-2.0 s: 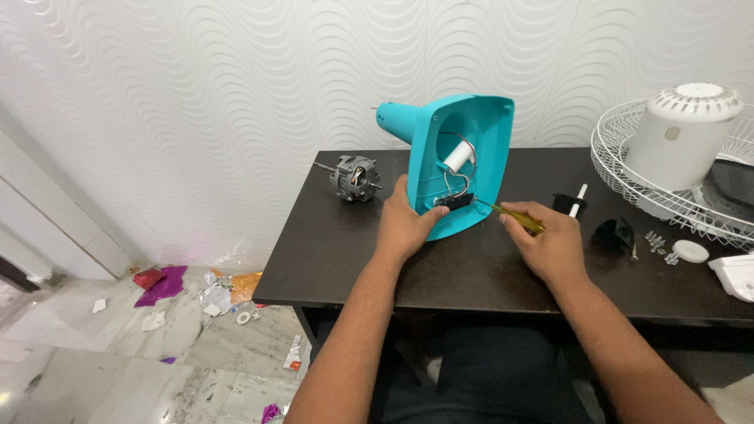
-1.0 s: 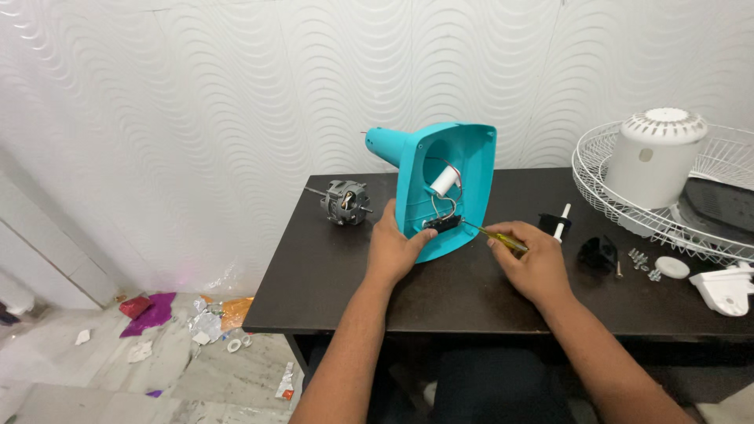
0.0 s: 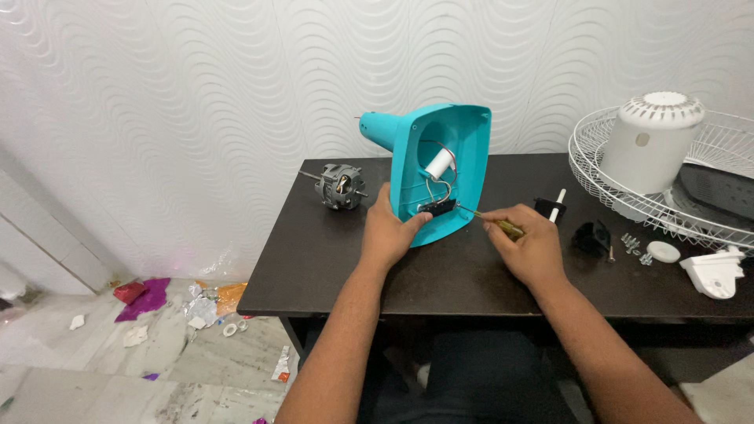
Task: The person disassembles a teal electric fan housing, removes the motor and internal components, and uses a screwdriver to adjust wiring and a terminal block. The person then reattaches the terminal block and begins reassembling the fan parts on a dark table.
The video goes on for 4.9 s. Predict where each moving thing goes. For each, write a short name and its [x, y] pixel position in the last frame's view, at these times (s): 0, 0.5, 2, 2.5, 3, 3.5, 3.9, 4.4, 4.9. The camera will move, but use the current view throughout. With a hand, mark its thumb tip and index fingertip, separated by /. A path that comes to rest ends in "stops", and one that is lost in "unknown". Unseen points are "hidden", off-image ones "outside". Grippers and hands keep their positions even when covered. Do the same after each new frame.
teal fan base housing: [436, 170] [437, 169] [442, 172] [448, 172] [457, 176] [463, 176] [463, 177] [461, 176] [455, 176]
black switch block with white buttons: [437, 207] [438, 208] [440, 211] [444, 212] [450, 216] stops
small metal screw: hidden hidden hidden hidden [469, 216] [475, 218] [477, 219] [477, 218] [501, 211]
left hand: [428, 218]/[405, 190] [428, 217]/[405, 189] [431, 219]/[408, 191] [433, 221]/[412, 193] [438, 223]/[420, 194] [439, 227]/[421, 193] [441, 226]/[422, 193] [440, 224]/[421, 192] [439, 222]/[417, 181]
right hand: [487, 226]/[486, 215] [488, 221]/[487, 212] [496, 224]/[492, 217] [474, 222]/[481, 213] [471, 222]/[475, 216] [475, 224]/[479, 219] [478, 225]/[482, 222] [482, 226]/[485, 221] [501, 217]/[504, 209]

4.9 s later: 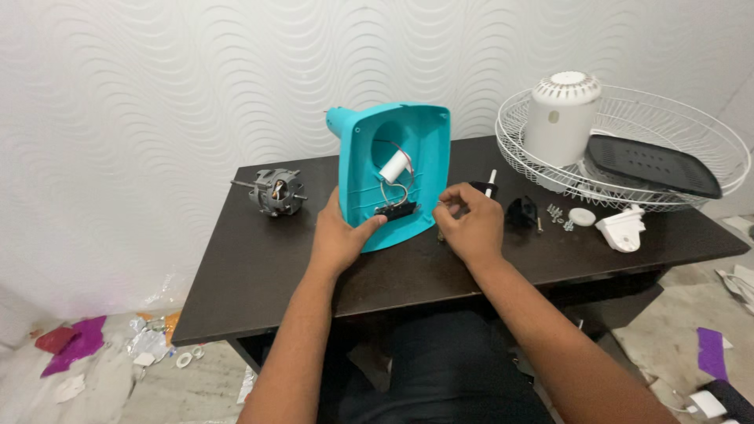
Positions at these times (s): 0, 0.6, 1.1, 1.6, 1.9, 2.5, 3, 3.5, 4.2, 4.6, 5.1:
small metal screw: [439, 201] [465, 194] [572, 241] [571, 240] [573, 242] [570, 238] [567, 234] [564, 232] hidden hidden hidden
right hand: [440, 207]/[443, 199] [467, 196]/[470, 196] [575, 246]/[583, 242] [573, 245]/[580, 242] [574, 260]/[582, 248] [569, 256]/[570, 241] [571, 249]/[570, 236] [568, 249]/[568, 237] [403, 176]/[409, 160] [384, 216]/[383, 191] [386, 231]/[386, 185]

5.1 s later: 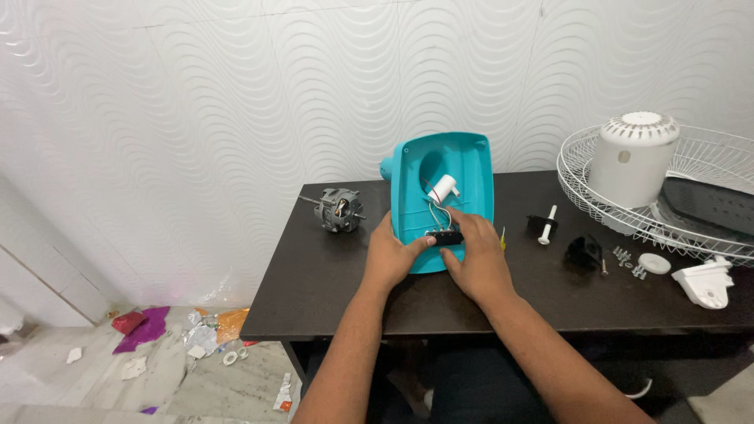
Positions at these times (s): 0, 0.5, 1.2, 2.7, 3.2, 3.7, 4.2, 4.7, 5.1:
left hand: [432, 240]/[412, 210] [433, 231]/[412, 216] [410, 231]/[401, 214] [403, 231]/[397, 216] [402, 231]/[398, 217] [401, 229]/[395, 215] [401, 231]/[394, 215] [402, 232]/[395, 217] [403, 230]/[377, 201]
right hand: [444, 254]/[449, 209] [445, 252]/[451, 208] [443, 253]/[449, 208] [450, 250]/[455, 227] [454, 254]/[459, 227] [462, 246]/[465, 228] [467, 244]/[460, 229] [450, 252]/[448, 230] [457, 237]/[458, 214]

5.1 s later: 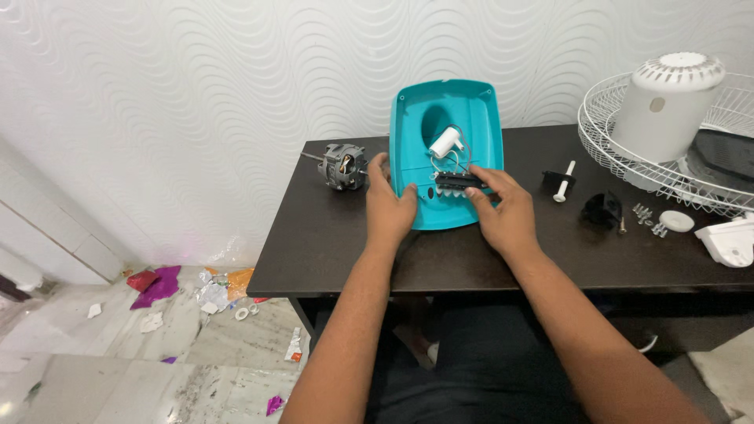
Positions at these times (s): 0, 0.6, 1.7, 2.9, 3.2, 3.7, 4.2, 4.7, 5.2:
left hand: [410, 183]/[383, 153] [451, 191]/[435, 157] [442, 191]/[437, 170] [451, 200]/[438, 172] [447, 199]/[442, 172] [450, 200]/[443, 169] [452, 206]/[441, 171] [449, 204]/[438, 173] [438, 204]/[437, 165]
right hand: [467, 190]/[470, 166] [492, 168]/[481, 188] [476, 186]/[461, 180] [462, 199]/[468, 178] [461, 205]/[470, 170] [460, 199]/[475, 176] [466, 204]/[468, 170] [464, 203]/[464, 175] [477, 204]/[469, 164]

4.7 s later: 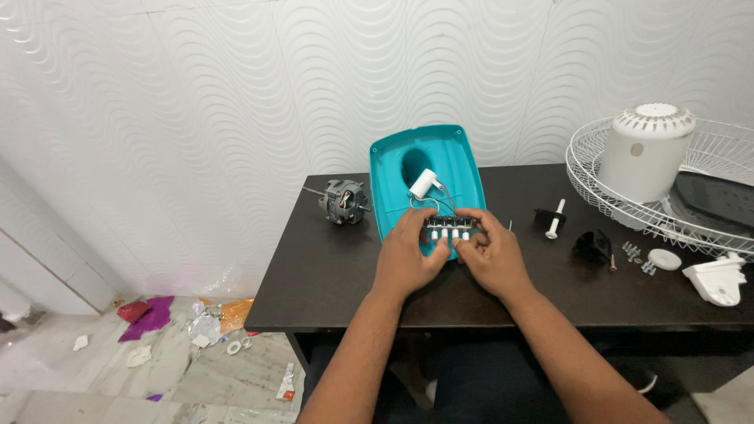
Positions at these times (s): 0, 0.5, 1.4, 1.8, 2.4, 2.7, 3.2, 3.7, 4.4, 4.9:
right hand: [458, 241]/[457, 214] [470, 241]/[462, 204] [457, 240]/[461, 210] [459, 241]/[462, 208] [473, 236]/[466, 201] [460, 245]/[462, 204] stops

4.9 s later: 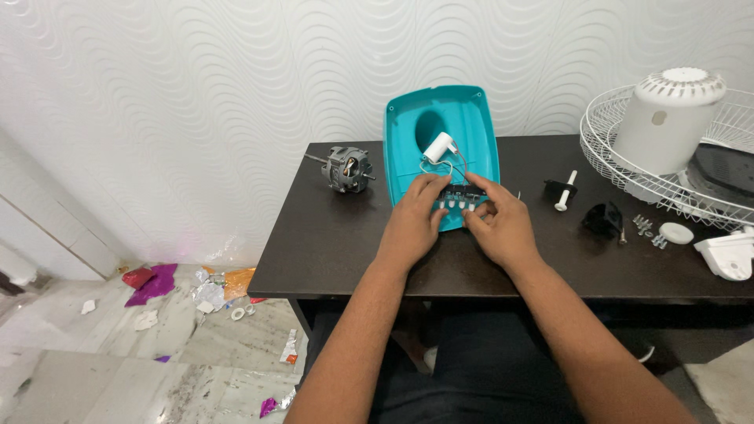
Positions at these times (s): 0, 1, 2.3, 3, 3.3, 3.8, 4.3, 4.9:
right hand: [464, 214]/[467, 175] [482, 208]/[481, 164] [475, 208]/[481, 164] [482, 208]/[480, 164] [480, 209]/[479, 167] [476, 207]/[473, 175] [467, 204]/[475, 171] [464, 202]/[481, 162]

